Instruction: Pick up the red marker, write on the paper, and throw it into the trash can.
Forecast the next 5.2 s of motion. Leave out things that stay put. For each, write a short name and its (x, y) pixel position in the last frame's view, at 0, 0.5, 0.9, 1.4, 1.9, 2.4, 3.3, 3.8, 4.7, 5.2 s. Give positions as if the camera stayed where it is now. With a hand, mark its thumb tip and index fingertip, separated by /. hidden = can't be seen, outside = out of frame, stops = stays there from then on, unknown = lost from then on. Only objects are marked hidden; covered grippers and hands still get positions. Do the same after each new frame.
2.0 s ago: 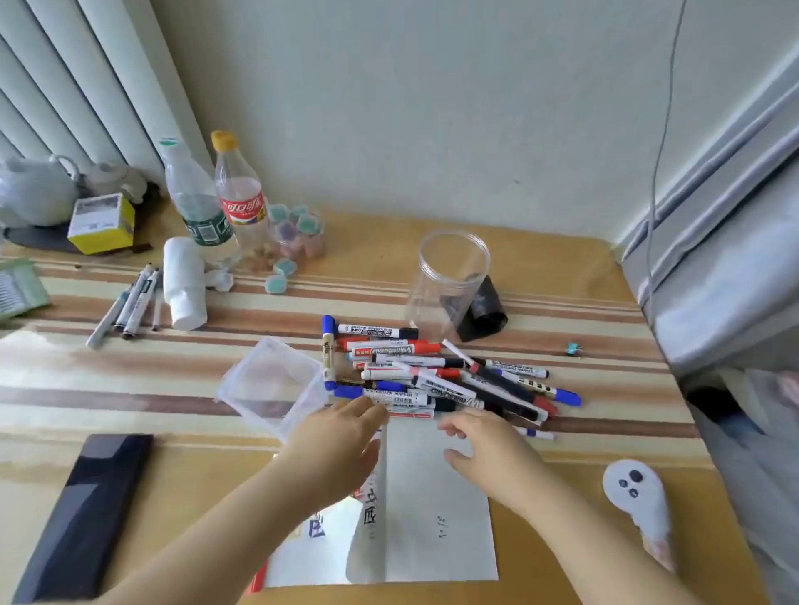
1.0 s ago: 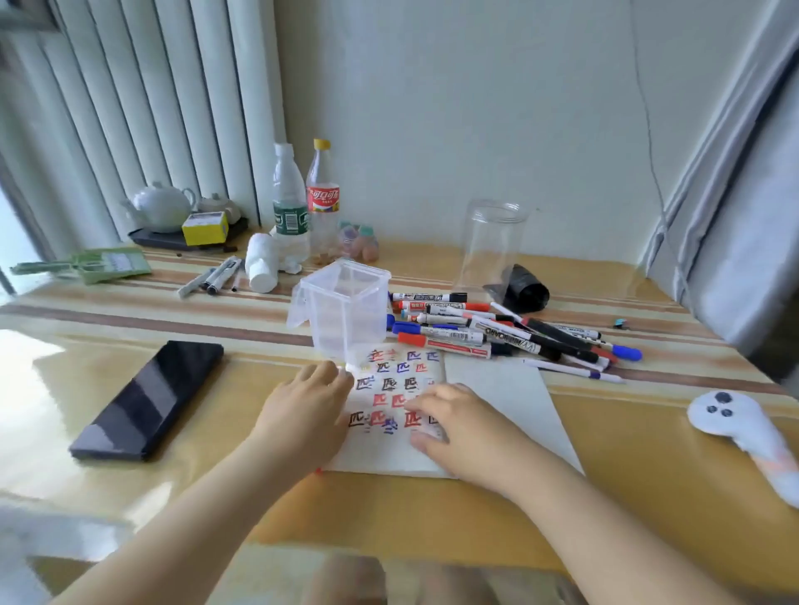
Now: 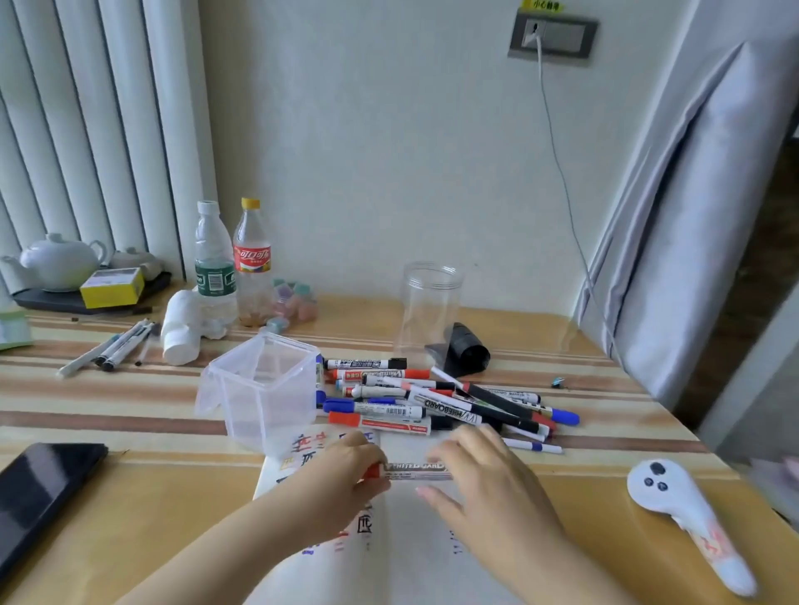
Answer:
slim red-capped marker: (409, 472) (389, 486) (447, 435) (453, 411) (445, 421) (439, 424) (443, 430) (448, 432) (453, 405) (434, 405)
left hand: (394, 467)/(392, 459) (398, 482)/(389, 484) (377, 442)/(365, 443) (390, 448)/(387, 437) (379, 461)/(379, 453) (377, 462)/(377, 454) (378, 461)/(376, 455) (372, 441)/(374, 430) (396, 427)/(396, 419) (398, 425)/(401, 433)
right hand: (410, 495)/(431, 471) (391, 491)/(382, 460) (440, 434)/(434, 386) (419, 393)/(408, 411) (409, 415)/(420, 425) (403, 417)/(422, 431) (407, 423)/(422, 437) (411, 425)/(428, 438) (406, 397)/(425, 413) (412, 390)/(414, 422)

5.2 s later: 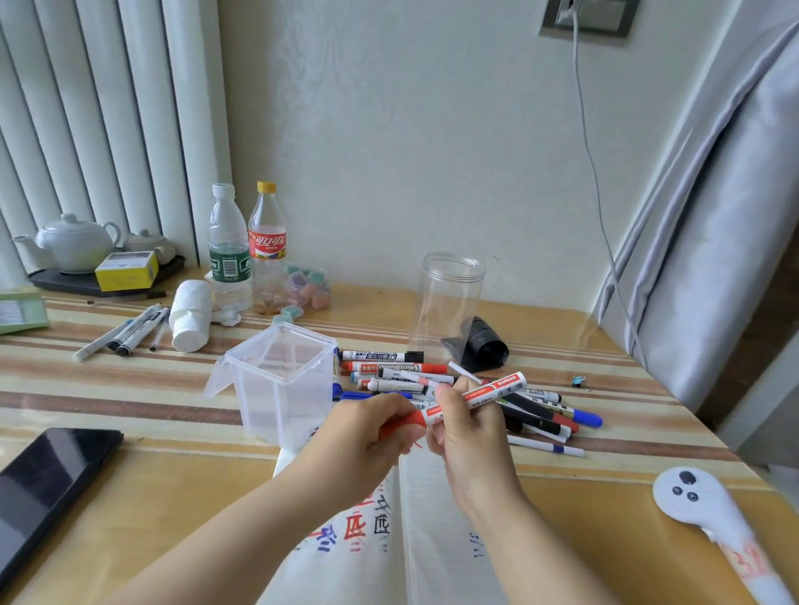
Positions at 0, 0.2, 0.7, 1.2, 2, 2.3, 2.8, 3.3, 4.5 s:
slim red-capped marker: (456, 403) (438, 397) (255, 306) (256, 347) (291, 380) stops
red whiteboard marker: (386, 416) (386, 416) (386, 416) (386, 416) (393, 426) (399, 460) (453, 449) (468, 411) (475, 434)
left hand: (421, 424)/(425, 434) (405, 418)/(408, 426) (227, 313)/(234, 291) (252, 348)/(257, 324) (369, 470)/(375, 421) (405, 453)/(400, 439) (387, 440)/(375, 439) (411, 433)/(411, 415) (392, 453)/(403, 441)
right hand: (435, 387)/(438, 423) (415, 379)/(416, 409) (347, 310)/(326, 340) (384, 384)/(379, 395) (404, 445)/(402, 424) (399, 475)/(398, 448) (440, 442)/(440, 415) (442, 415)/(433, 405) (434, 423)/(447, 439)

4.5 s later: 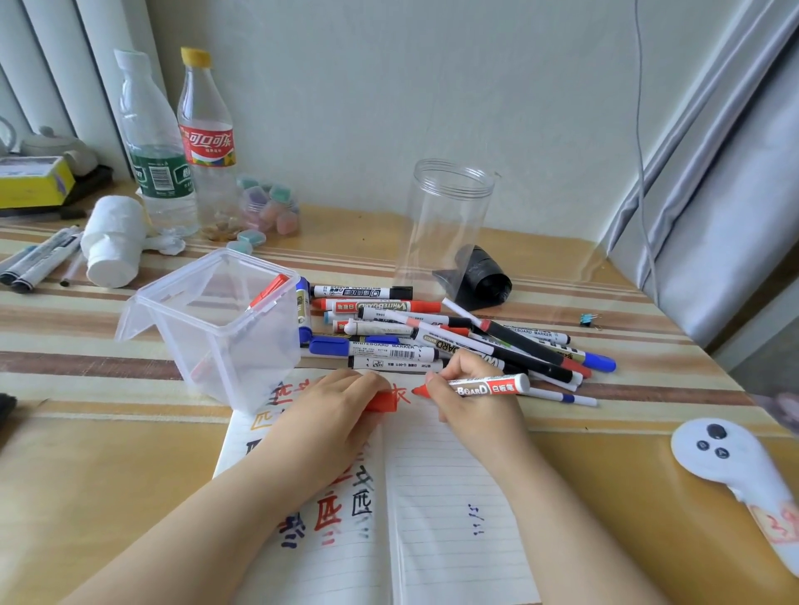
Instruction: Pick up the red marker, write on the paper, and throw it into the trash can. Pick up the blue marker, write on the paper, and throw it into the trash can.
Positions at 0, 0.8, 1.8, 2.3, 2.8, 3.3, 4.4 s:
red whiteboard marker: (476, 387) (522, 377) hidden hidden hidden hidden hidden
left hand: (375, 412)/(388, 396) (409, 396)/(426, 372) unknown
right hand: (427, 374)/(442, 393) (440, 363)/(459, 381) unknown

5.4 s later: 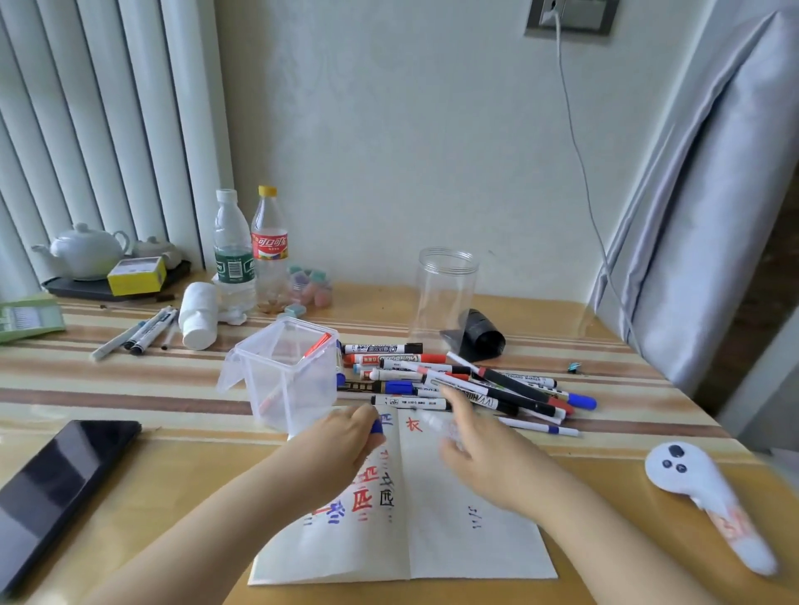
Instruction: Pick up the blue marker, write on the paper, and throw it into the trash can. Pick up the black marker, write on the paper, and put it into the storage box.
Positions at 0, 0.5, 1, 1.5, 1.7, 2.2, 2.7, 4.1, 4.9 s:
blue-capped white marker: (442, 427) (496, 400) (477, 405) (475, 408) (475, 410) (487, 405) (486, 385) hidden hidden
left hand: (391, 422)/(383, 417) (425, 430)/(429, 413) (411, 439)/(415, 425) (406, 451)/(409, 437) (406, 452)/(409, 437) (407, 430)/(407, 422) (424, 406)/(425, 396) unknown
right hand: (439, 429)/(431, 371) (454, 394)/(448, 390) (439, 398)/(452, 412) (442, 403)/(460, 417) (439, 403)/(460, 419) (448, 391)/(465, 411) (443, 377)/(464, 396) unknown

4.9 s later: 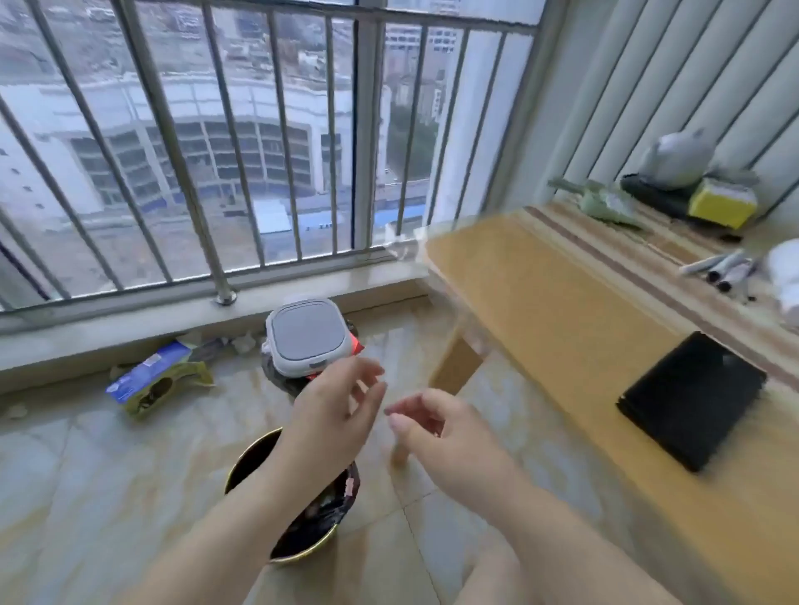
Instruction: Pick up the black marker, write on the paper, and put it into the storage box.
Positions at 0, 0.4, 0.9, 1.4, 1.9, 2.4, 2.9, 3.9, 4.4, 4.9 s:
left hand: (381, 383)/(385, 376) outside outside outside outside outside outside outside outside outside
right hand: (391, 415)/(384, 418) outside outside outside outside unknown

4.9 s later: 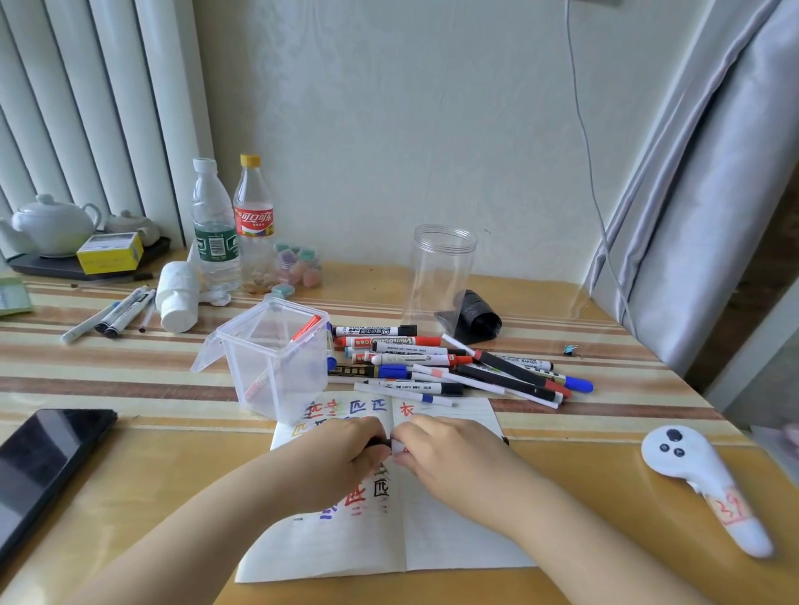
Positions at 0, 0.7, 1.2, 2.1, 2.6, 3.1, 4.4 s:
black whiteboard marker: (431, 445) (469, 447) (471, 411) (484, 392) (480, 393) (482, 395) (497, 390)
left hand: (387, 439)/(384, 456) (382, 435)/(359, 457) (399, 409)/(397, 405) (413, 421)/(410, 422) (412, 420)/(408, 420) (411, 419)/(408, 420) (420, 405)/(423, 396)
right hand: (396, 456)/(403, 446) (401, 440)/(382, 401) (456, 372)/(432, 367) (440, 386)/(456, 399) (436, 389)/(455, 404) (437, 392)/(455, 404) (450, 379)/(466, 397)

